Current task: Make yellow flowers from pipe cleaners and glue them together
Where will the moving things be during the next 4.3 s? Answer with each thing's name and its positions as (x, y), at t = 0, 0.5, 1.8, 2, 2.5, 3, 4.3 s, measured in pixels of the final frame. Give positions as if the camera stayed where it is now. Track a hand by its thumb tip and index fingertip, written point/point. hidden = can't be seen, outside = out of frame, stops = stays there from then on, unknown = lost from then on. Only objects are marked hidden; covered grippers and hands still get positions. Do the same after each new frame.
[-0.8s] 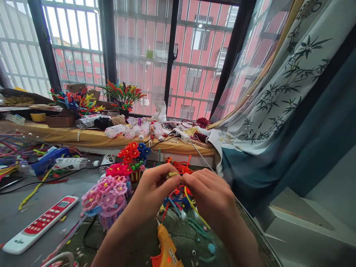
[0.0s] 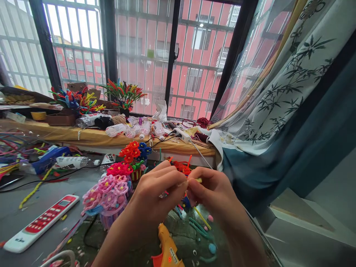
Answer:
pale yellow pipe cleaner flower: (195, 181) (190, 180) (199, 170) (196, 166) (200, 165) (195, 177) (194, 183)
left hand: (183, 182)/(183, 199) (188, 179)/(187, 197) (192, 177)/(196, 189) (189, 176)/(193, 187) (196, 175)/(198, 199) (191, 182)/(190, 182) (198, 185)/(191, 190)
right hand: (186, 180)/(188, 191) (191, 177)/(190, 189) (191, 173)/(188, 173) (191, 172)/(190, 174) (195, 171)/(195, 175) (191, 178)/(195, 189) (187, 193)/(202, 205)

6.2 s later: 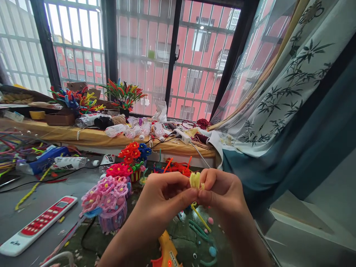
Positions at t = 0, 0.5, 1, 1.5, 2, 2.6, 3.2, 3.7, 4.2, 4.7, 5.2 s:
pale yellow pipe cleaner flower: (195, 181) (186, 171) (185, 171) (186, 169) (188, 175) (186, 197) (188, 190) (187, 195) (185, 200) (183, 186) (189, 175)
left hand: (208, 198)/(195, 209) (198, 181)/(183, 189) (189, 184)/(190, 188) (189, 183)/(191, 189) (186, 180)/(183, 186) (183, 185)/(182, 195) (185, 179)/(183, 185) (185, 181)/(184, 191) (185, 189)/(185, 199) (180, 180)/(182, 189) (184, 178)/(185, 171)
right hand: (197, 193)/(208, 197) (185, 183)/(187, 190) (189, 173)/(188, 182) (188, 173)/(187, 181) (188, 180)/(190, 187) (185, 199)/(191, 210) (194, 181)/(188, 211) (192, 190)/(188, 209) (186, 202)/(188, 208) (180, 194)/(181, 202) (190, 180)/(187, 184)

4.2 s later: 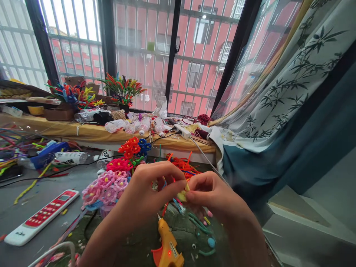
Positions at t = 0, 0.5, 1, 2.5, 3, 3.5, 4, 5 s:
pale yellow pipe cleaner flower: (184, 194) (182, 180) (188, 169) (189, 181) (187, 177) (188, 193) (195, 176) (182, 196)
left hand: (184, 183)/(183, 193) (179, 174)/(181, 183) (183, 172)/(184, 166) (186, 180)/(190, 182) (185, 183)/(186, 177) (183, 177)/(181, 185) (193, 176)/(191, 184) (182, 179)/(184, 187)
right hand: (185, 196)/(187, 201) (179, 188)/(180, 196) (189, 174)/(186, 178) (186, 181)/(188, 192) (188, 183)/(189, 182) (192, 187)/(194, 198) (199, 170)/(203, 180) (181, 202)/(192, 204)

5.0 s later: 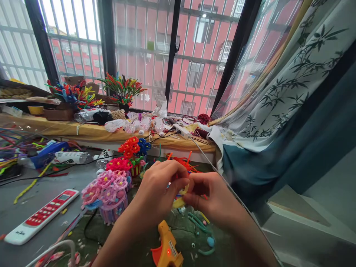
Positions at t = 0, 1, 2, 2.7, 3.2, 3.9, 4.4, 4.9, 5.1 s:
pale yellow pipe cleaner flower: (181, 196) (185, 170) (184, 172) (194, 165) (191, 165) (192, 168) (189, 168) stops
left hand: (181, 178)/(183, 186) (183, 174)/(184, 180) (186, 175)/(179, 183) (191, 170)/(187, 185) (190, 174)/(190, 177) (198, 177)/(188, 178) (196, 176)/(188, 179) (193, 174)/(186, 183) (195, 178)/(188, 188)
right hand: (180, 201)/(191, 204) (183, 177)/(186, 177) (183, 181)/(187, 171) (193, 170)/(196, 169) (193, 169)/(196, 171) (194, 173)/(199, 176) (187, 173)/(193, 175) (189, 175)/(195, 173) (190, 174)/(195, 175)

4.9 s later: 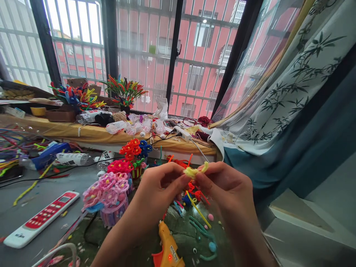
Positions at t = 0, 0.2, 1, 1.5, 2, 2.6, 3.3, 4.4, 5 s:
pale yellow pipe cleaner flower: (194, 171) (192, 173) (194, 172) (196, 170) (196, 169) (196, 169) (195, 171) (191, 171) (185, 169)
left hand: (196, 177)/(189, 186) (199, 182)/(192, 191) (201, 182)/(191, 190) (192, 177)/(193, 179) (189, 174)/(193, 177) (190, 176)/(194, 173) (191, 181)/(196, 181) (185, 176)/(188, 171) (185, 177)/(188, 175)
right hand: (192, 178)/(198, 177) (194, 177)/(198, 178) (195, 173)/(200, 179) (196, 166)/(203, 183) (195, 166)/(203, 185) (196, 166)/(203, 186) (195, 168)/(204, 187) (194, 172)/(191, 174) (190, 177)/(185, 176)

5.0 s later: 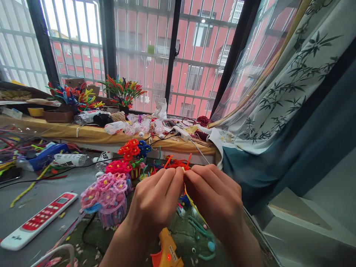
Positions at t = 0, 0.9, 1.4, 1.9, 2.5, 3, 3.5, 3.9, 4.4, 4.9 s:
pale yellow pipe cleaner flower: (182, 169) (191, 174) (191, 187) (200, 197) (210, 198) (206, 194) (189, 167) (194, 166) (195, 166) (198, 195)
left hand: (183, 177)/(186, 175) (187, 170)/(190, 173) (179, 179)/(187, 183) (187, 187)/(191, 190) (192, 191)/(197, 195) (188, 187)/(195, 195) (182, 175)/(183, 180) (184, 172)/(187, 171) (184, 176)/(190, 177) (190, 205)/(193, 218)
right hand: (187, 177)/(183, 176) (197, 177)/(196, 184) (194, 182)/(198, 192) (197, 188)/(205, 199) (198, 188)/(200, 194) (195, 175)/(193, 196) (186, 176)/(186, 187) (191, 174)/(191, 190) (192, 174)/(194, 190) (198, 201)/(202, 213)

